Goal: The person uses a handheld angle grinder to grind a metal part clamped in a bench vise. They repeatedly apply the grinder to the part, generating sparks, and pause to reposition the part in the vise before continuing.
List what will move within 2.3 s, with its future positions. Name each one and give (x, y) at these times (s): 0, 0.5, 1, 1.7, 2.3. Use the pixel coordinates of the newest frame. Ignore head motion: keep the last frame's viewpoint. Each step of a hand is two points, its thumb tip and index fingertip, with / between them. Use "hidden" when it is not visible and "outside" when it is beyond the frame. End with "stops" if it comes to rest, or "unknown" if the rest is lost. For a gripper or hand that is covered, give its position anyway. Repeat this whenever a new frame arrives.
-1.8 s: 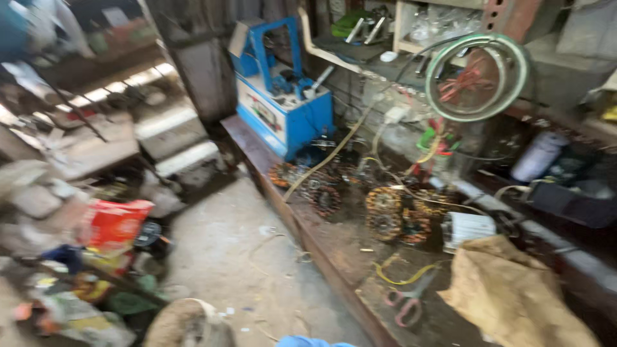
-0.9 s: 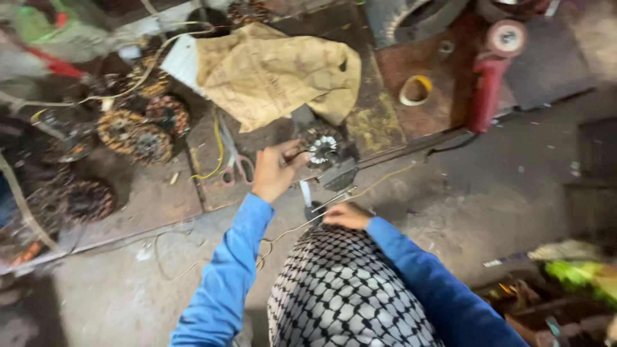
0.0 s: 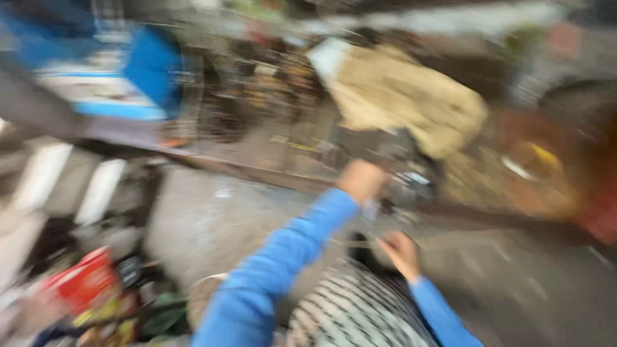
round slotted metal stator core: (405, 173) (405, 169) (404, 164) (416, 177) (415, 183)
metal vise handle: hidden hidden hidden (402, 222) (431, 226)
left hand: (388, 187)/(395, 179) (396, 166)/(399, 146) (398, 167)/(393, 156) (401, 182)/(401, 165) (398, 189)/(398, 173)

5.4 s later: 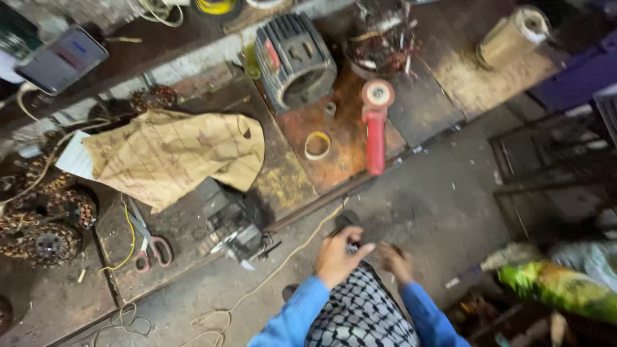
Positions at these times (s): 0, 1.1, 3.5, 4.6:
red angle grinder: (376, 123) (330, 177) (263, 205) (267, 234)
left hand: (371, 248)/(359, 232) (368, 221)/(347, 213) (309, 244)/(300, 233) (313, 263)/(303, 247)
right hand: (383, 245)/(377, 236) (346, 176)/(320, 185) (258, 211)/(258, 213) (261, 235)/(262, 228)

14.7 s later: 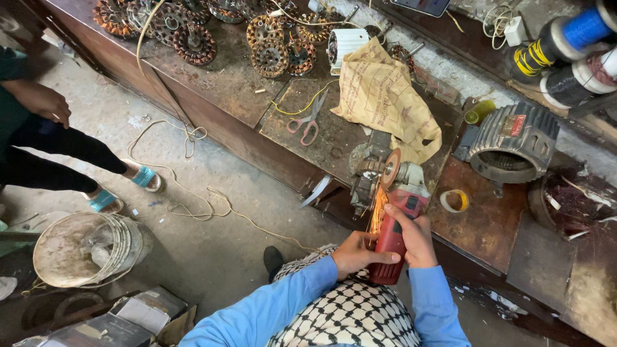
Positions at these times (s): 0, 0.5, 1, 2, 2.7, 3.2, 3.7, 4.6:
red angle grinder: (399, 214) (442, 237) (482, 252) (484, 245) (492, 239) stops
round slotted metal stator core: (371, 169) (371, 169) (371, 169) (371, 169) (371, 169) (376, 186) (383, 189) (385, 191)
metal vise handle: (357, 213) (357, 213) (357, 213) (357, 213) hidden hidden (386, 224) hidden
left hand: (394, 260)/(393, 251) (423, 296)/(423, 281) (457, 300)/(454, 292) (399, 256)/(392, 245) (356, 192)/(359, 172) (352, 194)/(357, 179) (360, 195)/(365, 180) (365, 195)/(371, 180)
right hand: (389, 208)/(389, 208) (437, 235)/(433, 226) (509, 261)/(465, 242) (465, 243)/(475, 253) (404, 251)/(408, 256) (360, 229)/(365, 234) (396, 237)/(399, 237) (299, 209)/(294, 210)

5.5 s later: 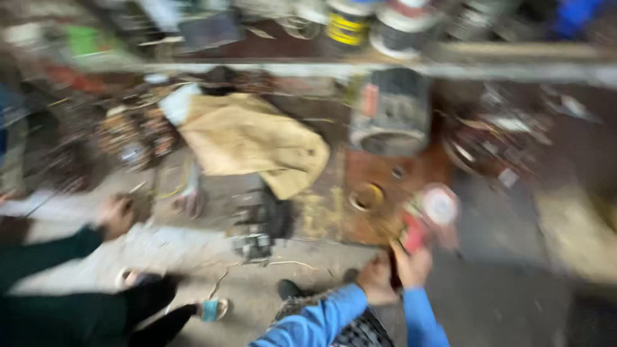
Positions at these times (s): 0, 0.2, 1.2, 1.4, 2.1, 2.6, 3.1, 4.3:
red angle grinder: (419, 231) (404, 229) (315, 262) (302, 271) (294, 255) stops
left hand: (399, 288)/(384, 247) (390, 288)/(371, 243) (317, 339)/(307, 290) (309, 338)/(311, 303) (306, 315)/(309, 292) (299, 312)/(308, 295) (296, 310)/(306, 291) (300, 313)/(308, 294)
right hand: (391, 235)/(411, 231) (379, 244)/(400, 222) (306, 270)/(310, 258) (292, 271)/(298, 259) (282, 255)/(286, 248) stops

